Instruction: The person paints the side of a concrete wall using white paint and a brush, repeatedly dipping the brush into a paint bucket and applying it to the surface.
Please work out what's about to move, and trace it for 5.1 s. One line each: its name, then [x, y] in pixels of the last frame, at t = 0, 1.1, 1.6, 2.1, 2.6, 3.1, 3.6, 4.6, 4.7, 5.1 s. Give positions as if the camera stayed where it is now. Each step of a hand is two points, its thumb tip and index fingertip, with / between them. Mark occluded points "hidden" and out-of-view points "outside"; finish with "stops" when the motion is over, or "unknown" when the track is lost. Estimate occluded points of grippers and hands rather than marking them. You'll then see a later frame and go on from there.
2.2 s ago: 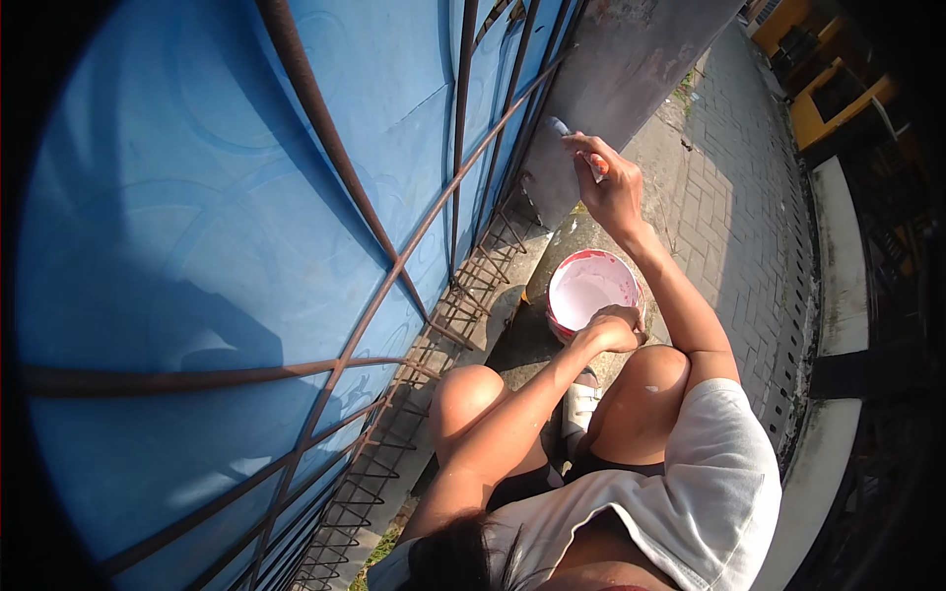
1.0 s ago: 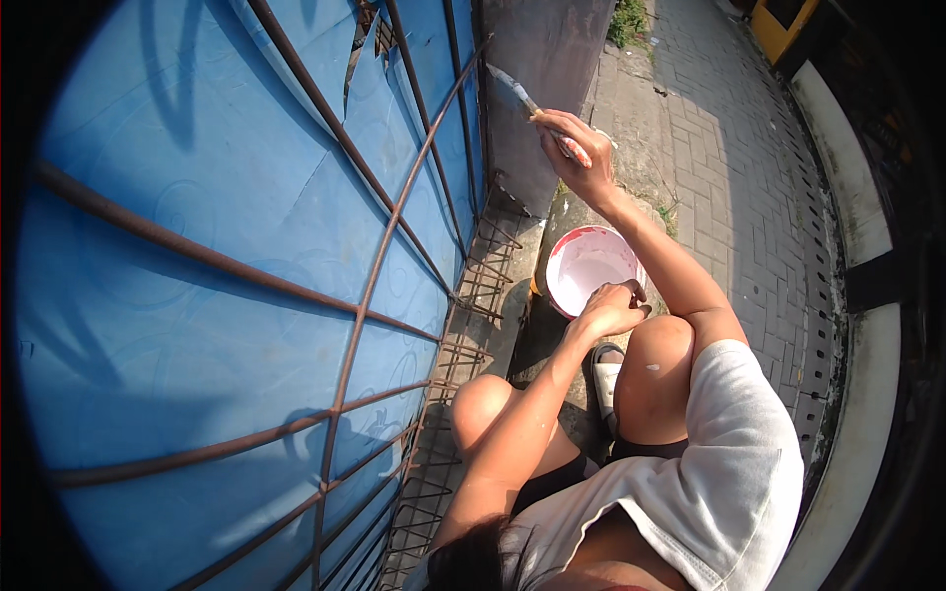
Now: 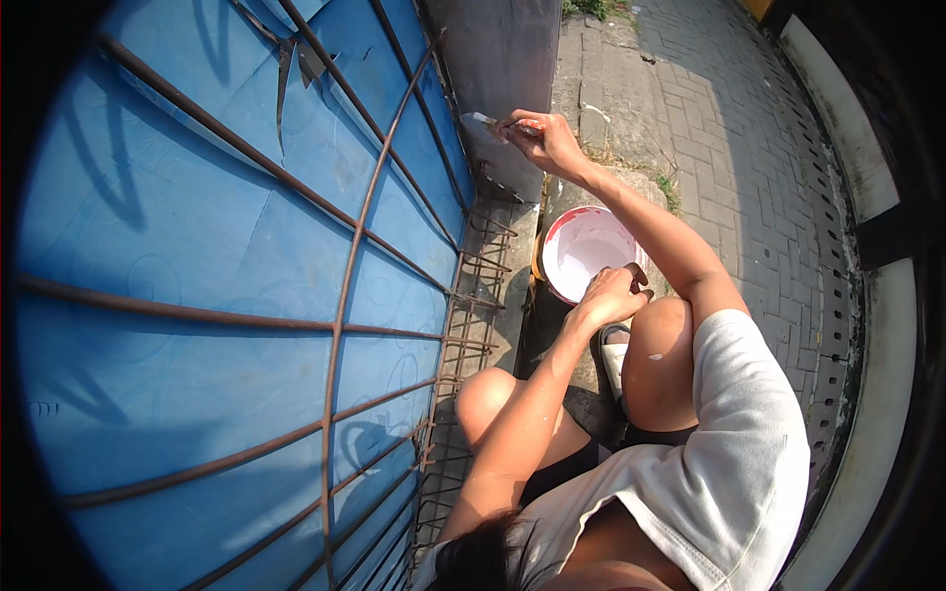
paintbrush with red-tipped wooden handle: [501, 127] [497, 107] [500, 93] [511, 109] [526, 130] [518, 163] [512, 189] outside hidden [479, 20]
right hand: [509, 129]/[503, 123] [508, 105]/[500, 96] [517, 96]/[507, 83] [528, 114]/[520, 103] [545, 136]/[537, 127] outside [521, 182]/[514, 182] outside unknown

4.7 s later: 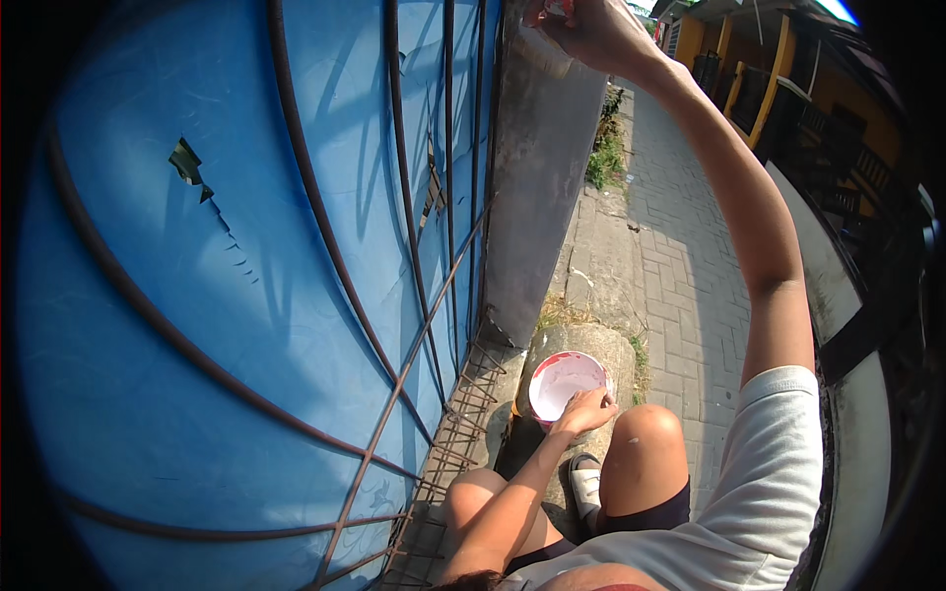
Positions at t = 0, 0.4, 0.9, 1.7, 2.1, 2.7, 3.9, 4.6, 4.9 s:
paintbrush with red-tipped wooden handle: [548, 25] [527, 194] [601, 332] [572, 405] [564, 393] [567, 394] [615, 375] [603, 373] [562, 394]
left hand: [614, 405]/[607, 400] [614, 404]/[607, 397] [624, 411]/[622, 414] [635, 409]/[632, 425] [635, 409]/[634, 422] [631, 408]/[625, 429] [631, 421]/[619, 420] [637, 414]/[629, 428] [638, 412]/[633, 427]
right hand: [544, 26]/[536, 21] [522, 245]/[518, 221] [601, 325]/[598, 320] [577, 400]/[576, 401] [566, 396]/[565, 396] [571, 398]/[565, 397] [634, 372]/[628, 366] [610, 370]/[606, 367] [560, 382]/[568, 383]

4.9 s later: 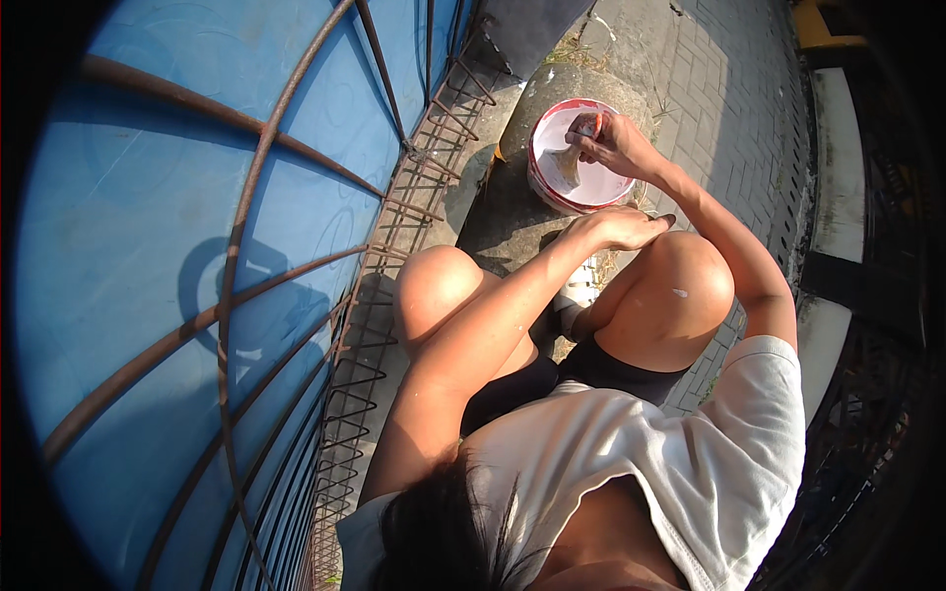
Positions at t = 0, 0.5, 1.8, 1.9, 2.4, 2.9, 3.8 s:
paintbrush with red-tipped wooden handle: [572, 152] [577, 155] [556, 117] [556, 117] [613, 129] [581, 127] [629, 143]
left hand: [668, 219]/[649, 228] [672, 215]/[646, 217] [661, 212]/[628, 219] [660, 209]/[635, 213] [675, 208]/[645, 219] unknown
right hand: [574, 136]/[583, 140] [587, 127]/[585, 135] [576, 126]/[565, 123] [578, 124]/[566, 121] [627, 113]/[617, 112] [569, 102]/[575, 104] [640, 147]/[637, 131]

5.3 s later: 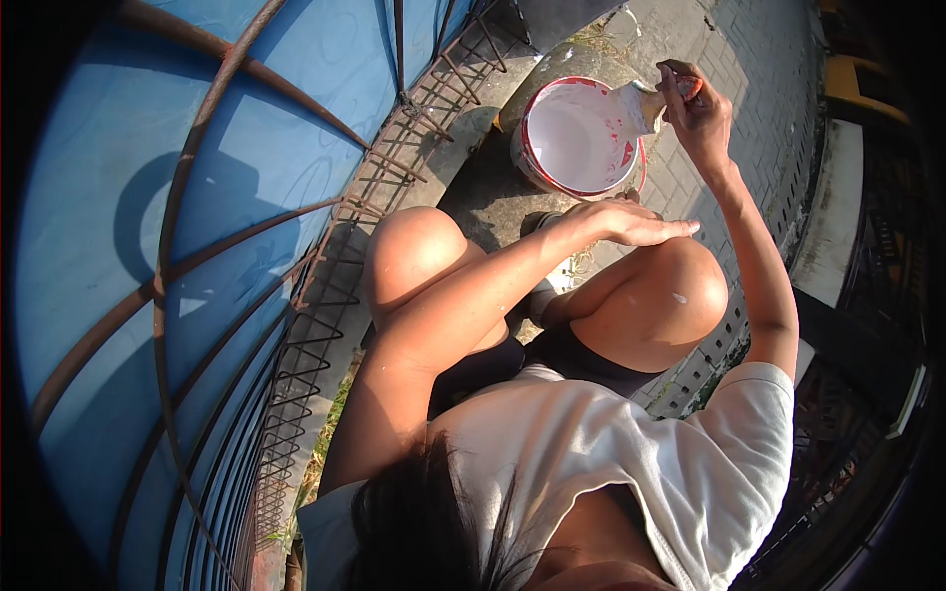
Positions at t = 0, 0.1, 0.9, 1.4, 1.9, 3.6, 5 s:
paintbrush with red-tipped wooden handle: [653, 102] [653, 101] [689, 70] hidden hidden hidden hidden
left hand: [693, 227]/[654, 222] [691, 226]/[657, 222] [676, 226]/[677, 219] [682, 208]/[662, 207] [683, 204]/[663, 206] [679, 200]/[658, 191] unknown
right hand: [661, 72]/[661, 63] [661, 73]/[660, 62] [717, 56]/[715, 59] unknown

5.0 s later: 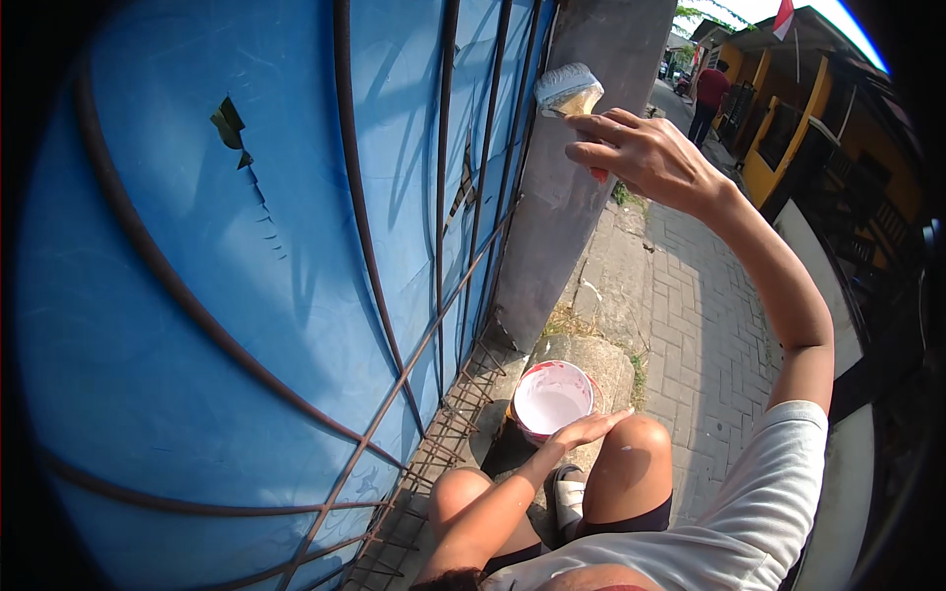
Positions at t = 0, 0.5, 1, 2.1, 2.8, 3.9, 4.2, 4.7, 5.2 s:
paintbrush with red-tipped wooden handle: [578, 112] [633, 77] [628, 54] [608, 66] [583, 150] [609, 86] [629, 70] [650, 97] [574, 236]
right hand: [602, 151]/[583, 144] [663, 121]/[651, 113] [670, 81]/[655, 61] [640, 91]/[627, 69] [615, 172]/[597, 147] [647, 110]/[629, 87] [660, 101]/[648, 74] [685, 125]/[666, 101] [606, 228]/[585, 221]

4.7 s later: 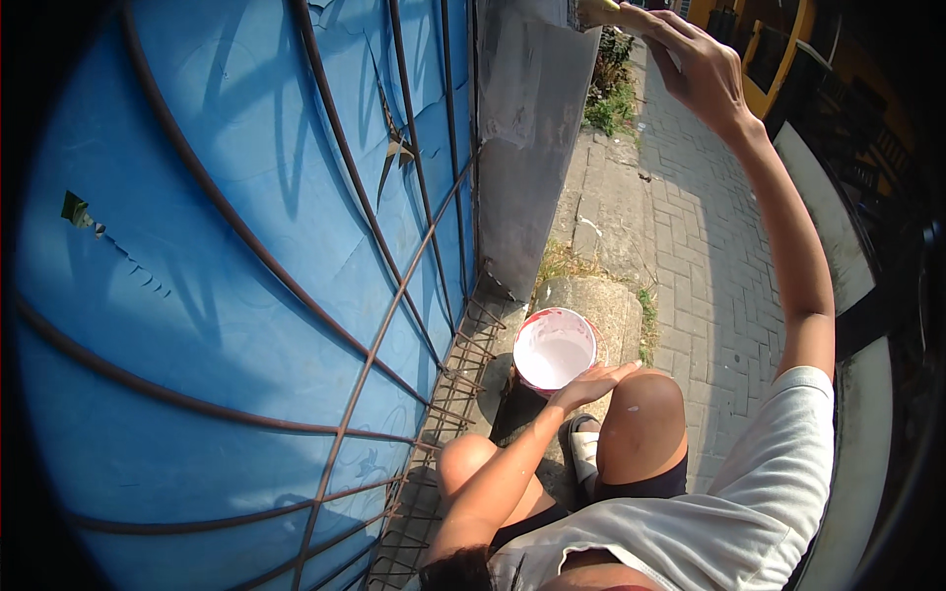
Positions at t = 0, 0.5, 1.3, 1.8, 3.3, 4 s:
paintbrush with red-tipped wooden handle: [600, 10] [545, 175] outside [538, 31] outside hidden
right hand: [649, 37]/[619, 12] [579, 162]/[555, 157] outside [572, 6]/[553, 2] outside unknown

